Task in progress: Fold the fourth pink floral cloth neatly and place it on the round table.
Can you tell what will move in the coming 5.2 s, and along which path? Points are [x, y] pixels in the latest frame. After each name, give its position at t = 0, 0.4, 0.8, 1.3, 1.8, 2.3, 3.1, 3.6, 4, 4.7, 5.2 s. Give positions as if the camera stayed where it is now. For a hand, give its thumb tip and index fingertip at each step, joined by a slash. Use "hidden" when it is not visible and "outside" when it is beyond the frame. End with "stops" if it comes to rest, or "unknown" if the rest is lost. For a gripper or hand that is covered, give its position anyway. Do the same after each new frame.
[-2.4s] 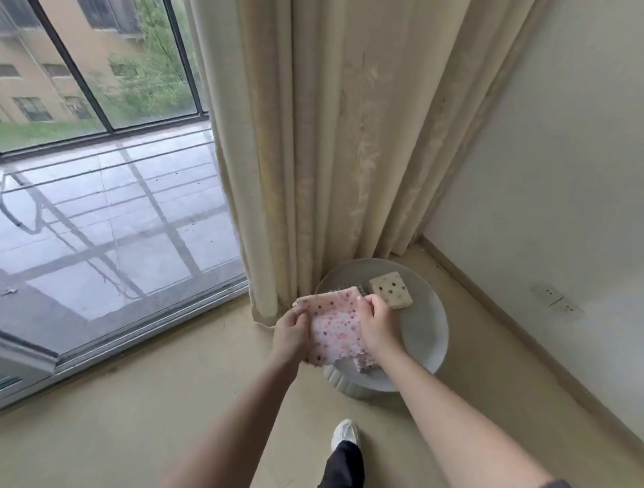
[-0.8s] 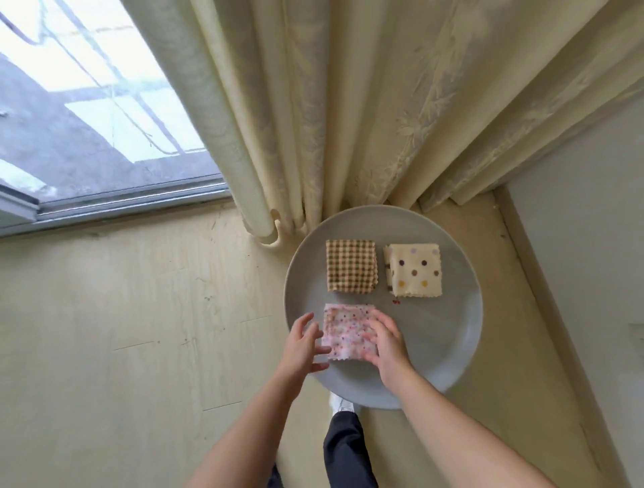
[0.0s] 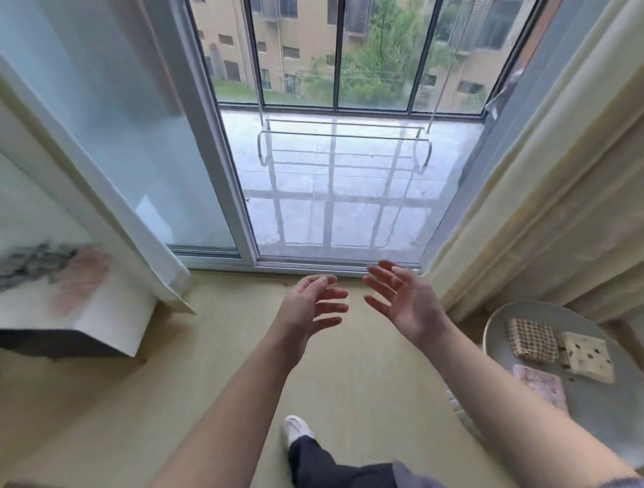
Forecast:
pink floral cloth: [80, 280] [80, 280] [80, 280] [80, 280] [75, 282] [48, 270] outside outside outside outside outside
left hand: [325, 279]/[339, 281] [132, 218]/[142, 218] [18, 189]/[25, 189] outside [63, 261]/[62, 260] [27, 254]/[37, 249] outside outside outside outside outside
right hand: [390, 271]/[379, 264] [203, 210]/[193, 206] [69, 189]/[58, 185] [21, 236]/[23, 235] [94, 257]/[102, 252] [45, 250]/[46, 255] outside outside outside outside outside

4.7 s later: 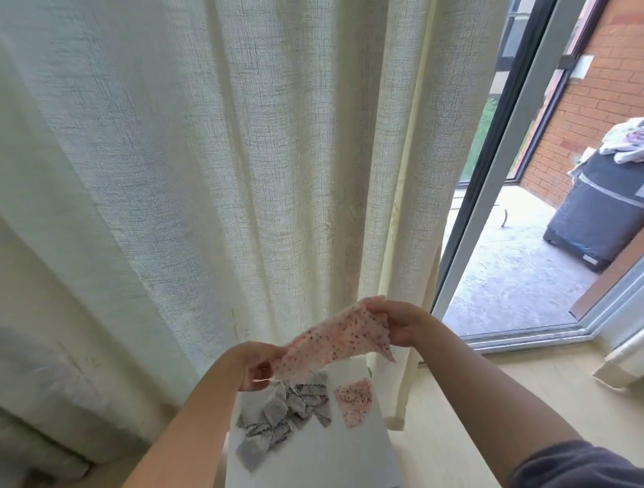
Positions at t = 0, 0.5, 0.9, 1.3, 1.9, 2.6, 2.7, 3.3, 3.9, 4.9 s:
pink floral cloth: [334, 343] [333, 348] [325, 343] [315, 328] [336, 326] [326, 318] [326, 323] [324, 315] [322, 337] [330, 330]
left hand: [289, 359]/[284, 359] [277, 352]/[273, 336] [272, 336]/[276, 322] [283, 291]/[289, 300] [308, 303]/[302, 309] [317, 292]/[313, 290] [312, 278]/[310, 291] [306, 285]/[311, 289] [307, 309]/[305, 315] [303, 331]/[298, 324]
right hand: [363, 311]/[360, 312] [368, 313]/[361, 317] [364, 327]/[364, 312] [358, 324]/[358, 308] [336, 314]/[339, 310] [349, 282]/[340, 280] [350, 279]/[341, 278] [345, 272]/[338, 287] [347, 316]/[339, 312] [357, 318]/[354, 313]

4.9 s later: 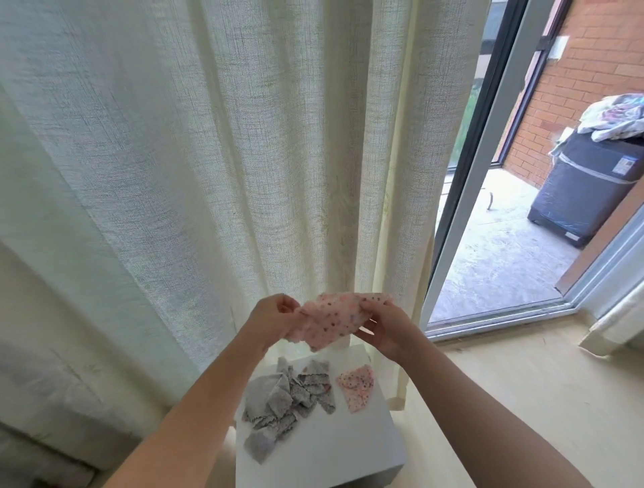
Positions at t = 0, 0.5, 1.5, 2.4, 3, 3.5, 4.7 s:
pink floral cloth: [332, 318] [274, 314] [317, 308] [284, 265] [314, 255] [310, 250] [304, 293]
left hand: [305, 321]/[300, 315] [302, 273]/[313, 280] [301, 252]/[291, 260] [232, 200]/[228, 208] [253, 236]/[254, 241] [245, 216]/[245, 234] [280, 255]/[306, 276]
right hand: [357, 305]/[354, 301] [312, 297]/[311, 274] [316, 271]/[324, 278] [336, 267]/[343, 266] [366, 240]/[369, 244] [370, 216]/[366, 226] [304, 204]/[315, 221]

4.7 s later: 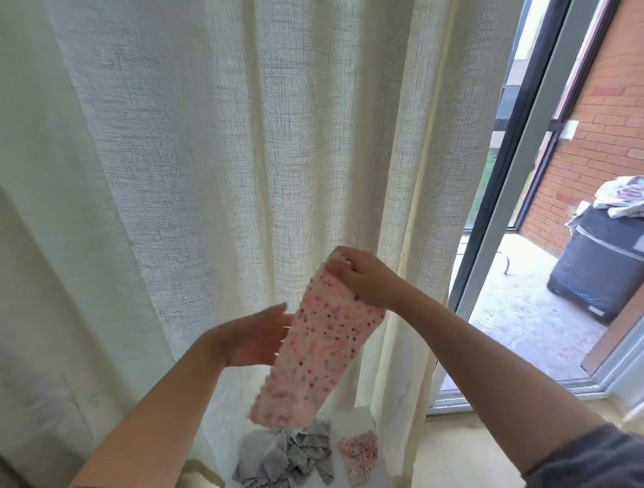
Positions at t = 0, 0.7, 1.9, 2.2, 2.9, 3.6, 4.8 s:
pink floral cloth: [318, 345] [305, 360] [323, 352] [334, 342] [575, 377] outside outside
left hand: [300, 306]/[321, 328] [308, 315]/[316, 324] [317, 343]/[311, 344] [321, 356]/[325, 340] [485, 345]/[492, 347] outside outside
right hand: [326, 259]/[334, 276] [349, 326]/[315, 367] [331, 337]/[328, 303] [348, 355]/[360, 350] [525, 355]/[524, 358] outside outside

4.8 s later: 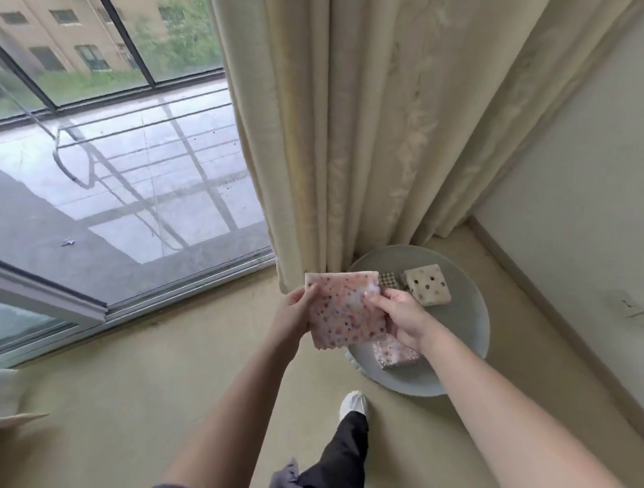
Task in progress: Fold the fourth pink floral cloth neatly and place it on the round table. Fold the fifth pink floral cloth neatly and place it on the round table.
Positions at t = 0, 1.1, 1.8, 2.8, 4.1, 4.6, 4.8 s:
pink floral cloth: [345, 309] [398, 328] [396, 330] [259, 481] hidden hidden hidden
left hand: [321, 285]/[329, 292] [371, 335]/[377, 332] [381, 354]/[382, 327] outside/[90, 477] outside outside outside
right hand: [364, 294]/[358, 297] [407, 332]/[406, 325] [402, 347]/[390, 325] [133, 470]/[138, 435] outside outside outside

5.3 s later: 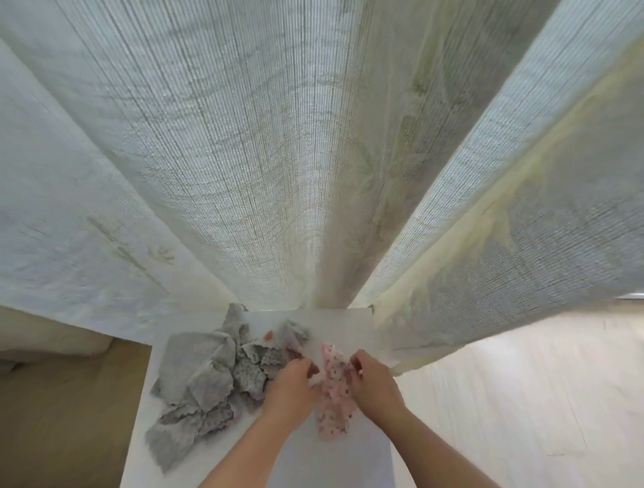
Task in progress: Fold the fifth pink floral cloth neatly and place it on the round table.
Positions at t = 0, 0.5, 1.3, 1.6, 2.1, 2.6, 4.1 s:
pink floral cloth: [336, 390] [300, 420] hidden hidden hidden hidden hidden
left hand: [318, 379]/[316, 370] [252, 454]/[240, 393] unknown
right hand: [353, 368]/[352, 373] [353, 407]/[317, 402] unknown

